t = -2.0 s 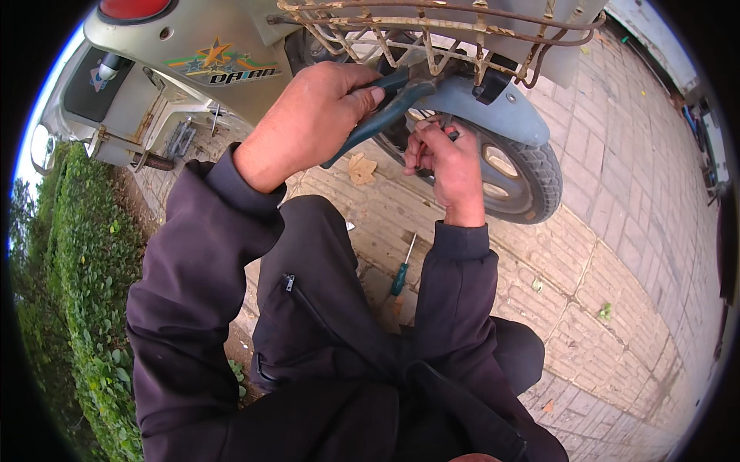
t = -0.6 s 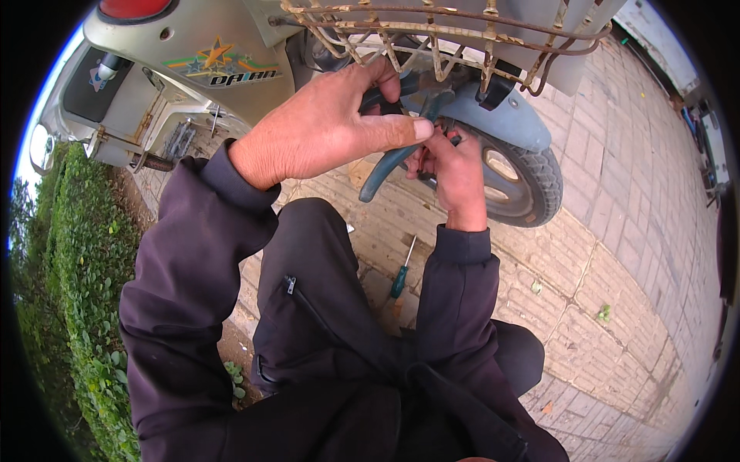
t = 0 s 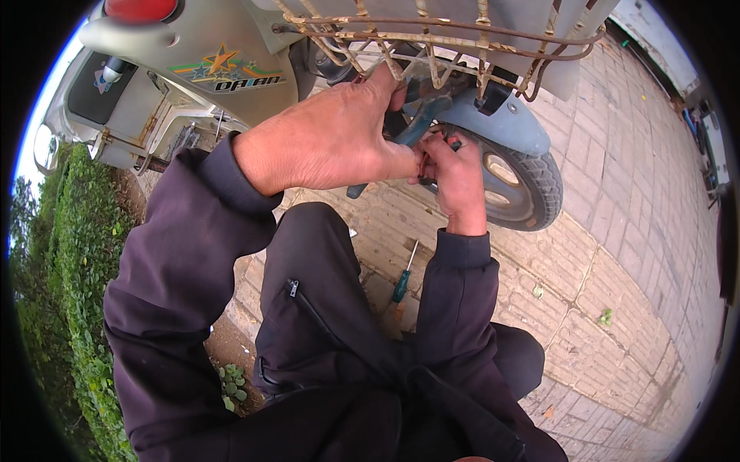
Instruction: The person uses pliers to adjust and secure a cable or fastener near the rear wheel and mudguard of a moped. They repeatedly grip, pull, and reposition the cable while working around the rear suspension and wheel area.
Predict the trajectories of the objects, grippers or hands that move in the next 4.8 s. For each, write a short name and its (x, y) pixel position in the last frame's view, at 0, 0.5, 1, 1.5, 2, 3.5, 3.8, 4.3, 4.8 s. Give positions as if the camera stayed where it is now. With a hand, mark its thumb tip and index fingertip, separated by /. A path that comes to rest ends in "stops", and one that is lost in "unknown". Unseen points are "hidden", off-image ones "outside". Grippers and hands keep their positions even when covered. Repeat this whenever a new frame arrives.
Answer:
large teal-handled pliers: (416, 121) (412, 119) (411, 109) (385, 122) (403, 164) (391, 94) (399, 95) (409, 104) (389, 92)
left hand: (400, 158)/(384, 109) (403, 163)/(394, 83) (388, 149)/(371, 118) (384, 120)/(369, 136) (376, 190)/(402, 176) (346, 122)/(349, 110) (343, 112)/(352, 97) (343, 133)/(358, 111) (339, 109)/(352, 89)

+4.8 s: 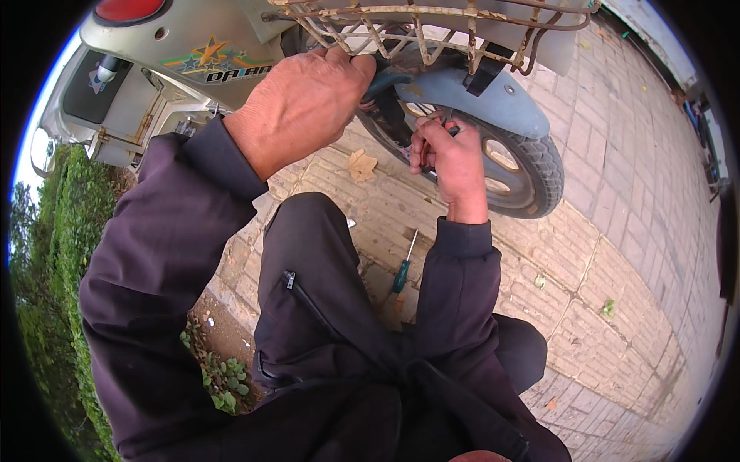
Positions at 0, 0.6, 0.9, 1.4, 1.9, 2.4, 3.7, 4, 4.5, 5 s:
large teal-handled pliers: (382, 76) (386, 79) (382, 80) (380, 79) (355, 74) (314, 69) (245, 89) (262, 89) (282, 92) (257, 94)
small black-and-red pliers: (444, 135) (431, 132) (434, 133) (436, 135) (419, 128) (386, 108) hidden hidden hidden hidden
left hand: (331, 96)/(344, 75) (334, 101)/(346, 81) (333, 102)/(345, 83) (336, 98)/(345, 82) (331, 98)/(337, 79) (322, 95)/(317, 80) (267, 113)/(258, 72) (285, 107)/(274, 79) (299, 106)/(296, 88) (281, 115)/(272, 80)
right hand: (421, 120)/(419, 132) (437, 112)/(410, 108) (435, 114)/(410, 119) (437, 117)/(409, 119) (404, 121)/(396, 146) (378, 125)/(375, 125) (384, 107)/(379, 103) (391, 110)/(385, 107) (391, 116)/(385, 117) (410, 114)/(407, 121)

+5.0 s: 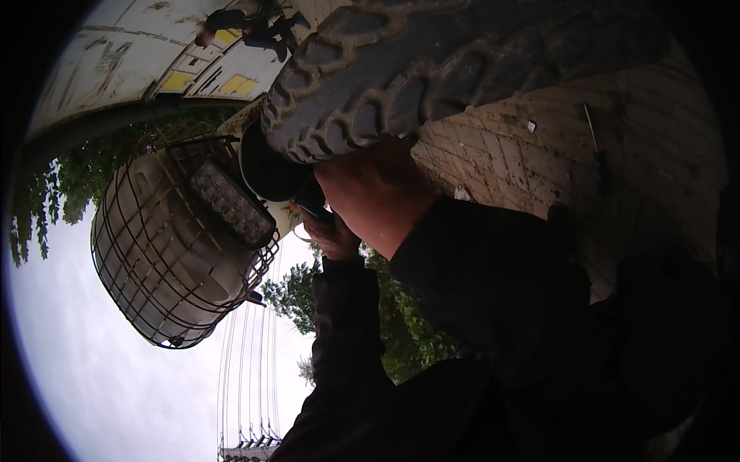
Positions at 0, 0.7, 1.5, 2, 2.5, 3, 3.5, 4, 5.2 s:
large teal-handled pliers: (317, 211) (315, 208) (319, 194) (331, 172) (331, 181) (322, 199) (324, 212) stops
small black-and-red pliers: hidden hidden hidden (395, 118) (371, 131) (348, 145) hidden hidden hidden
left hand: (338, 195)/(317, 186) (335, 195)/(319, 190) (337, 186)/(326, 178) (343, 179)/(324, 170) (341, 181)/(330, 177) (340, 186)/(332, 180) (338, 192)/(334, 188) (338, 194)/(332, 191) (339, 191)/(331, 185)
right hand: (331, 173)/(337, 178) (340, 173)/(338, 170) (345, 159)/(340, 155) (411, 146)/(414, 134) (376, 145)/(385, 132) (372, 168)/(372, 167) (358, 171)/(349, 159) (347, 177)/(344, 171) (335, 176)/(351, 172)

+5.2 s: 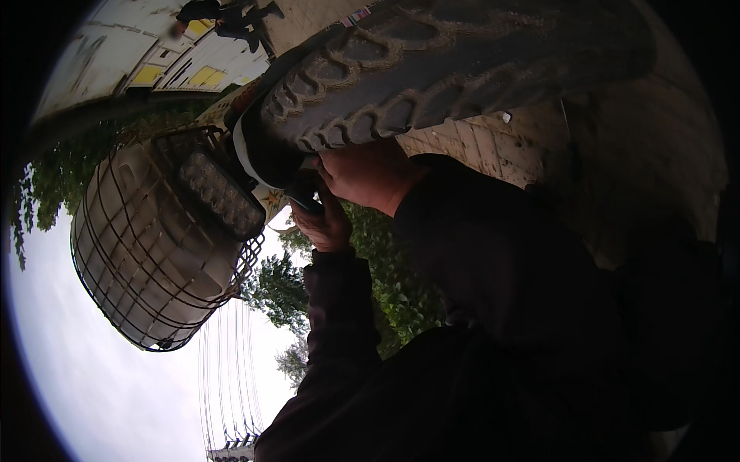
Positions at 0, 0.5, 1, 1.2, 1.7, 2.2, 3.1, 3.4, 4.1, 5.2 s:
large teal-handled pliers: (308, 201) (316, 177) (309, 184) (304, 193) (307, 185) (305, 185) (303, 179) (303, 190) (302, 178) (290, 202)
left hand: (321, 181)/(312, 176) (327, 173)/(313, 164) (324, 189)/(309, 182) (322, 200)/(309, 196) (319, 187)/(311, 184) (320, 189)/(307, 181) (320, 180)/(303, 173) (321, 195)/(309, 188) (322, 179)/(302, 169) (309, 206)/(302, 186)
right hand: (319, 167)/(334, 163) (325, 146)/(337, 140) stops

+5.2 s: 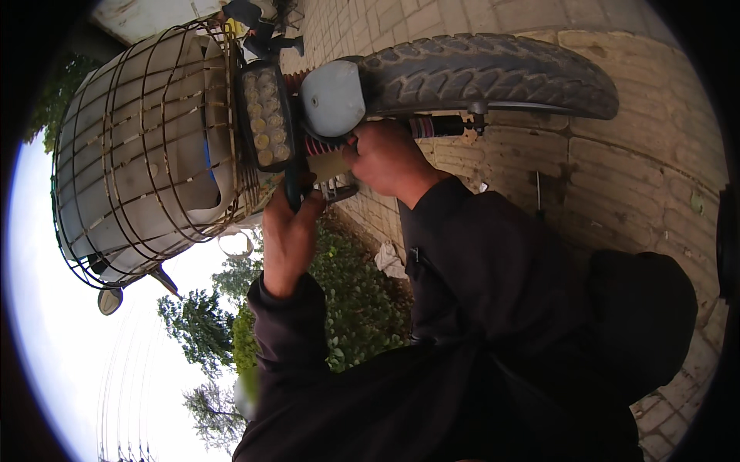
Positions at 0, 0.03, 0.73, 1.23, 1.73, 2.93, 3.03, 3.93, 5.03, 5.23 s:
large teal-handled pliers: (294, 185) (295, 184) (306, 177) (299, 183) (309, 170) (308, 168) (308, 168) (295, 182) stops
left hand: (313, 193)/(308, 177) (313, 195)/(309, 179) (320, 197)/(307, 183) (319, 187)/(305, 182) (325, 166)/(314, 161) (325, 165)/(309, 155) (323, 165)/(307, 155) (315, 186)/(302, 183) (314, 192)/(298, 177) (315, 183)/(300, 182)

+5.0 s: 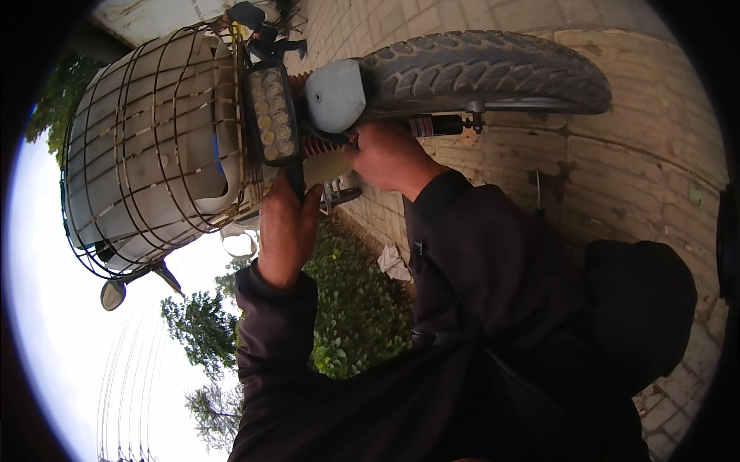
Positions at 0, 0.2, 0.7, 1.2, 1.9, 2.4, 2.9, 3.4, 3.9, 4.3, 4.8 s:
left hand: (317, 189)/(301, 174) (318, 180)/(303, 179) (306, 187)/(299, 182) (313, 189)/(302, 185) (316, 185)/(303, 183) (322, 176)/(309, 169) (319, 180)/(302, 166) (319, 186)/(306, 178) (323, 165)/(311, 151) (319, 187)/(303, 171) (318, 184)/(303, 179)

